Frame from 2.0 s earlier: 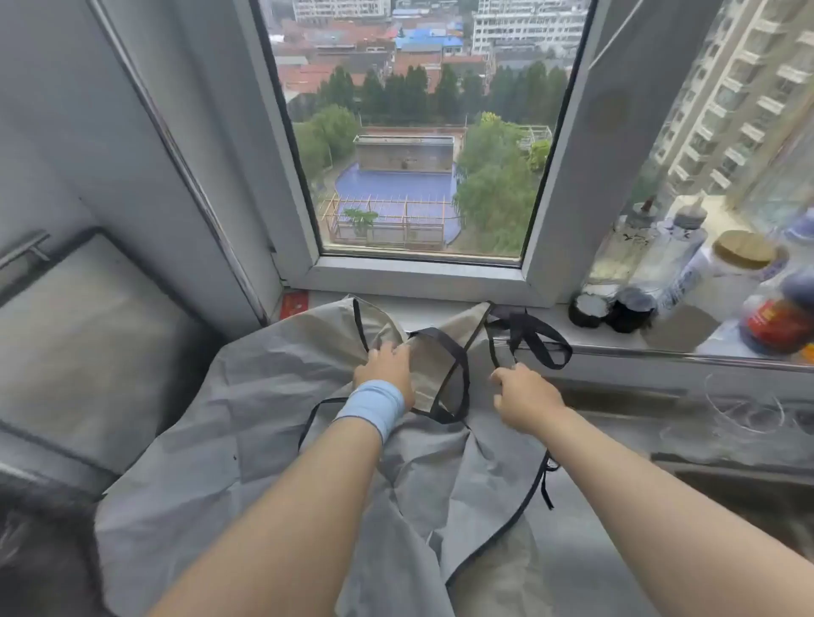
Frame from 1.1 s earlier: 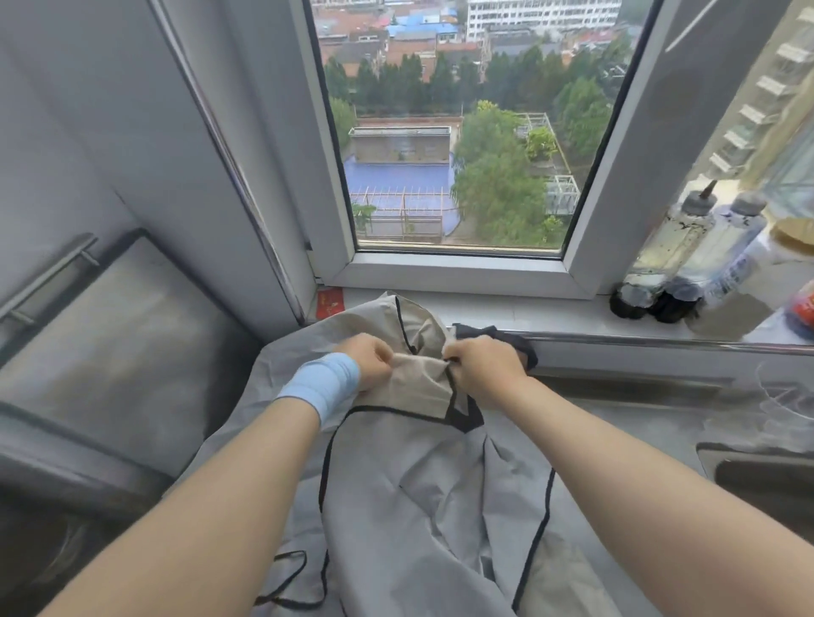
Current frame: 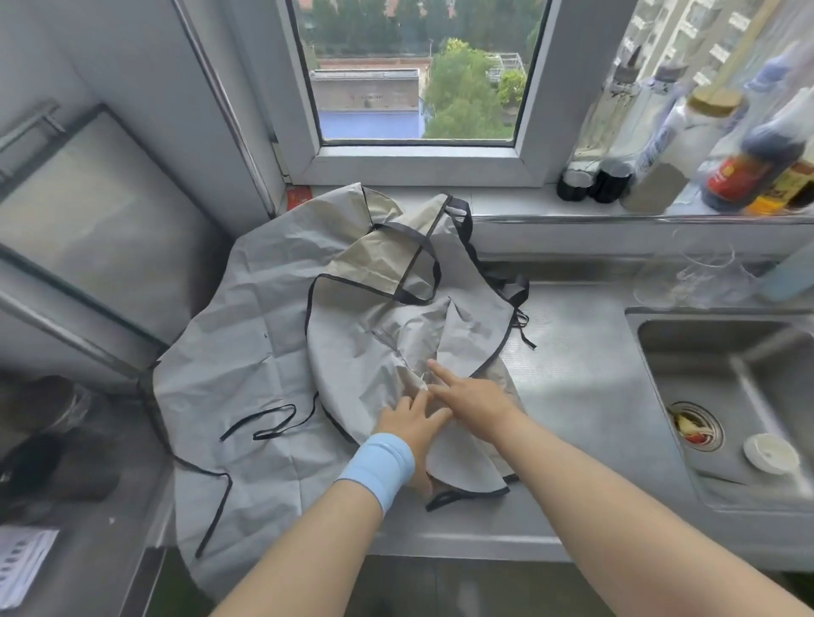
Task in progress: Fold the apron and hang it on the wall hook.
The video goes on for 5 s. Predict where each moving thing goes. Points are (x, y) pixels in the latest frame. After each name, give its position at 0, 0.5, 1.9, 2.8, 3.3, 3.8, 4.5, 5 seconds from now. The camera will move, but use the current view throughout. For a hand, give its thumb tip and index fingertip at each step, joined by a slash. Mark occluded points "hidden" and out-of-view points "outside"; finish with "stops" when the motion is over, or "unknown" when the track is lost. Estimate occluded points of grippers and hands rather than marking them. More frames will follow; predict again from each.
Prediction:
grey and beige apron with black trim and straps: (413, 350) (442, 395) (509, 450) (458, 381) (450, 364) (453, 387) (473, 392) (478, 426)
left hand: (423, 491)/(445, 415) (360, 443)/(364, 422) (492, 465)/(488, 444) (452, 287)/(447, 274) (397, 244)/(394, 245) (377, 329)/(372, 309) (342, 342)/(341, 335) (327, 391)/(330, 391)
right hand: (461, 401)/(429, 385) (558, 379)/(550, 384) (575, 490)/(550, 461) (465, 269)/(461, 274) (438, 299)/(418, 273) (420, 321)/(417, 315) (418, 397)/(418, 372) (427, 447)/(426, 422)

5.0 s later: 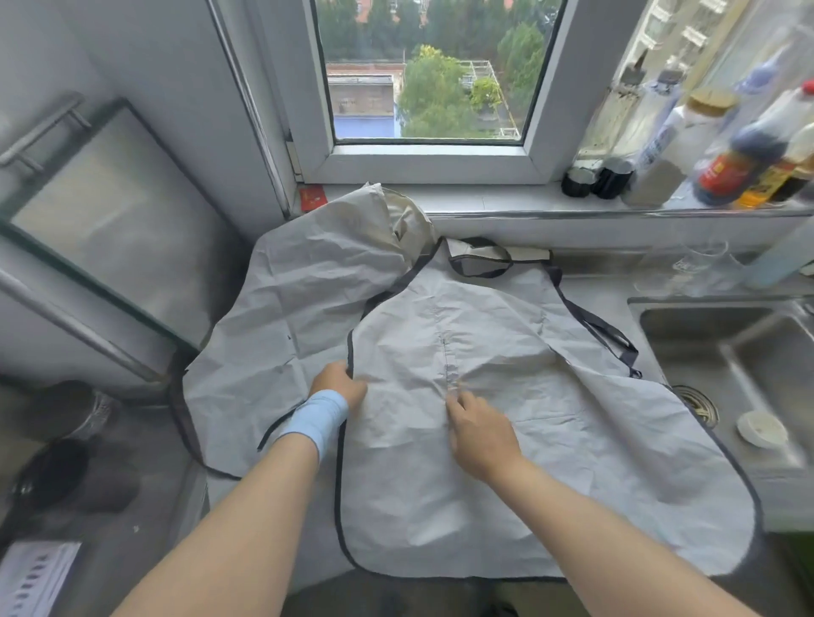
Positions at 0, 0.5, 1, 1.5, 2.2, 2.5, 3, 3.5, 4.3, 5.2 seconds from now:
grey and beige apron with black trim and straps: (509, 413) (520, 426) (534, 448) (609, 495) (610, 461) (601, 442) (557, 397) (548, 365) (514, 331) (484, 354)
left hand: (358, 385)/(360, 385) (386, 484)/(368, 453) (375, 547)/(362, 519) (525, 537)/(484, 451) (495, 464)/(513, 454) (462, 383)/(456, 355) (432, 317)/(423, 308) (474, 291)/(472, 285) (437, 272)/(428, 260) (413, 348)/(411, 345)
right hand: (458, 437)/(454, 413) (477, 507)/(471, 509) (535, 564)/(507, 545) (543, 519)/(521, 515) (638, 480)/(630, 447) (493, 381)/(498, 341) (544, 335)/(540, 336) (456, 261)/(467, 282) (450, 269)/(442, 263) (441, 227)/(443, 240)

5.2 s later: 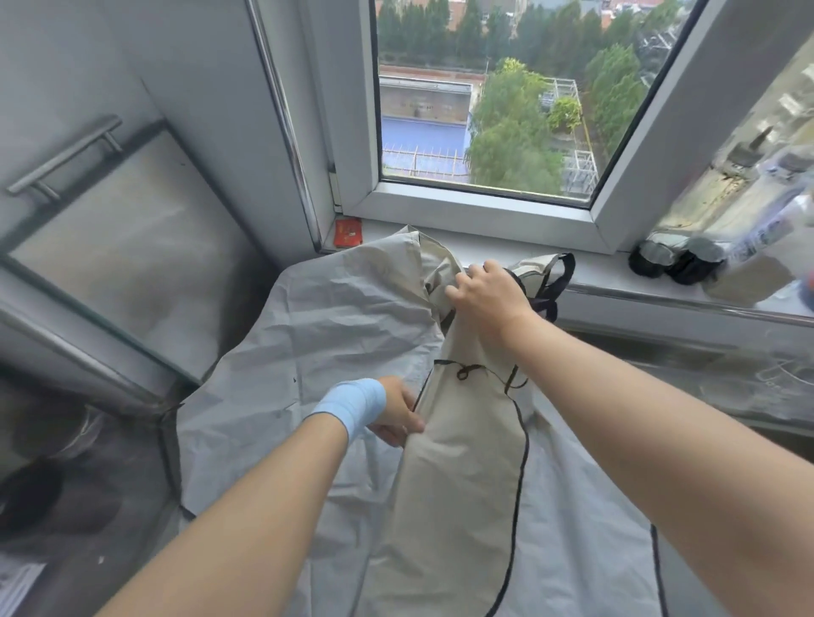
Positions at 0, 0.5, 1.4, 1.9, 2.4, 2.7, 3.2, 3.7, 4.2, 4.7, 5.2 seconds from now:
grey and beige apron with black trim and straps: (496, 458) (474, 481) (492, 528) (512, 543) (521, 561) (520, 605) (472, 537) (468, 497) (490, 461) (486, 453) (481, 441)
left hand: (417, 427)/(415, 425) (407, 427)/(403, 424) (399, 527)/(409, 483) outside outside/(536, 612) (582, 549)/(549, 553) (420, 594)/(410, 581) (536, 411)/(524, 386) (555, 409)/(549, 396) (545, 423)/(528, 389) (509, 331)/(514, 315)
right hand: (472, 299)/(473, 309) (455, 442)/(435, 398) (491, 603)/(483, 549) outside/(565, 597) outside outside/(521, 594) (496, 555)/(497, 494) (510, 460)/(483, 446) (582, 439)/(588, 395) (545, 392)/(530, 383) (539, 383)/(527, 379)

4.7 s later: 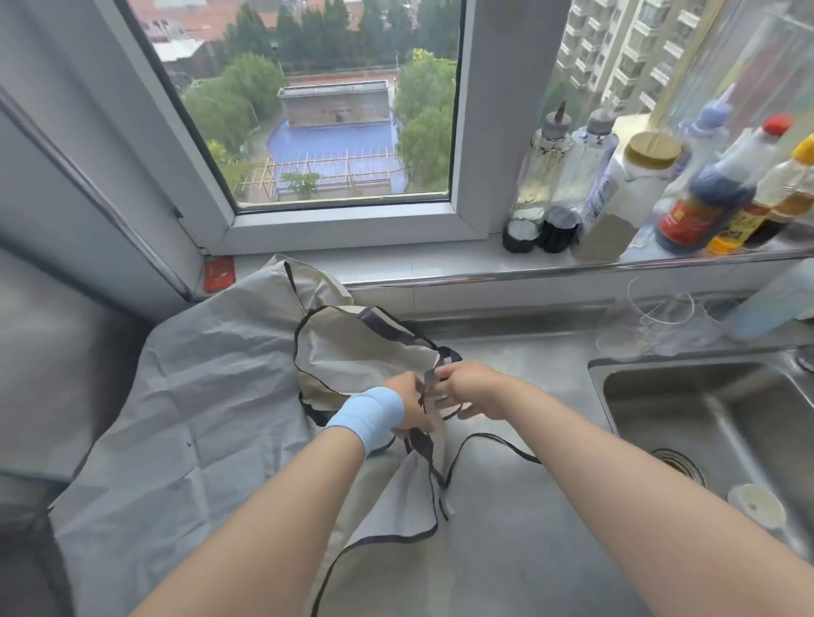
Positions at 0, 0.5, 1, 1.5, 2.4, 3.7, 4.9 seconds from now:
grey and beige apron with black trim and straps: (388, 471) (380, 460) (392, 444) (404, 442) (453, 432) (436, 451) (456, 482)
left hand: (436, 425)/(423, 393) (387, 342)/(391, 324) (401, 357)/(408, 358) (436, 357)/(415, 351) (403, 387)/(414, 378) (319, 486)/(317, 481) (417, 540)/(399, 526)
right hand: (437, 393)/(424, 386) (430, 385)/(421, 383) (433, 360)/(435, 347) (422, 410)/(441, 413) (492, 358)/(491, 334) (420, 424)/(416, 427) (508, 566)/(477, 524)

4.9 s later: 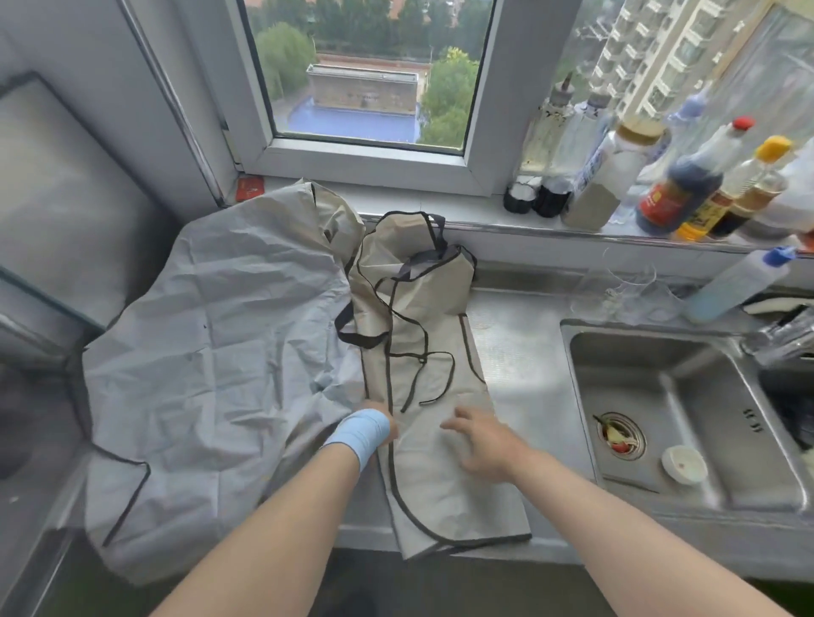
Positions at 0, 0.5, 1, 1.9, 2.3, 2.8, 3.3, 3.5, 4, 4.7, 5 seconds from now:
grey and beige apron with black trim and straps: (432, 388) (441, 395) (480, 443) (441, 402) (441, 392) (441, 380) (431, 347) (433, 344) (434, 335) stops
left hand: (393, 427)/(378, 420) (426, 492)/(427, 494) (479, 528)/(472, 521) (412, 419)/(422, 400) (427, 303)/(439, 307) (441, 300)/(446, 301) (399, 236)/(408, 237) (408, 253)/(428, 228) (427, 217)/(441, 211) (409, 215)/(430, 222) (405, 196)/(424, 204)
right hand: (465, 454)/(444, 425) (466, 553)/(442, 474) (537, 541)/(522, 523) (476, 389)/(470, 387) (484, 297)/(478, 301) (473, 308)/(466, 305) (467, 266)/(473, 272) (454, 255)/(467, 267) (477, 250)/(485, 267) (455, 285)/(445, 280) (456, 280)/(456, 270)

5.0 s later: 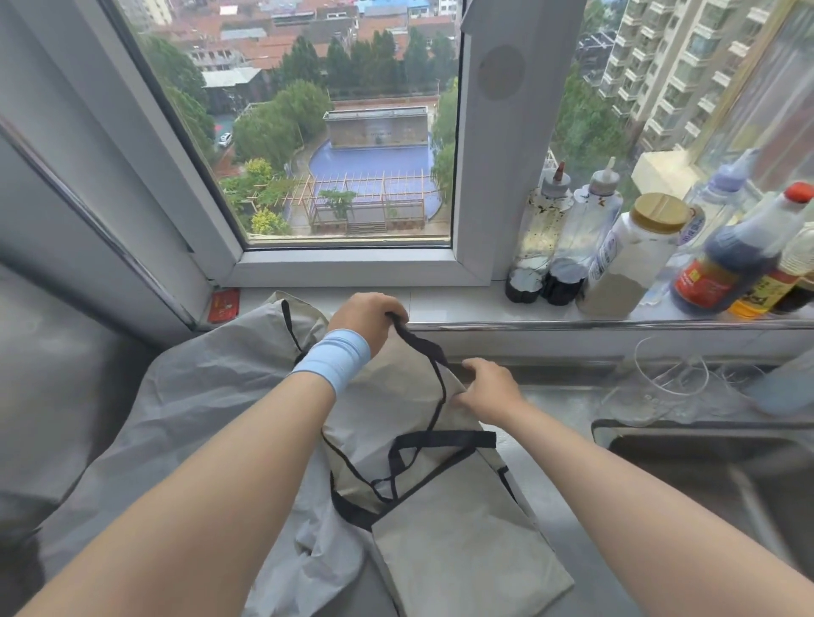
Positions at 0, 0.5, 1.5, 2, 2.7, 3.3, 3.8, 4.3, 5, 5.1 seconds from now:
grey and beige apron with black trim and straps: (426, 477) (450, 487) (412, 469) (407, 476) (432, 515) (502, 571) (484, 555) (480, 542) (489, 554) (487, 550)
left hand: (382, 313)/(406, 318) (355, 364)/(370, 357) (371, 423)/(355, 424) (349, 405)/(324, 378) (390, 515)/(403, 480) (392, 534)/(423, 519) (427, 483)/(445, 463) (420, 451)/(424, 454) (418, 462)/(439, 444) (389, 457)/(412, 443)
right hand: (454, 399)/(454, 381) (477, 388)/(471, 377) (360, 361)/(342, 338) (380, 374)/(346, 353) (492, 539)/(502, 529) (488, 564)/(465, 547) (439, 491)/(441, 497) (455, 490)/(452, 488) (450, 478)/(444, 485) (444, 495)/(438, 509)

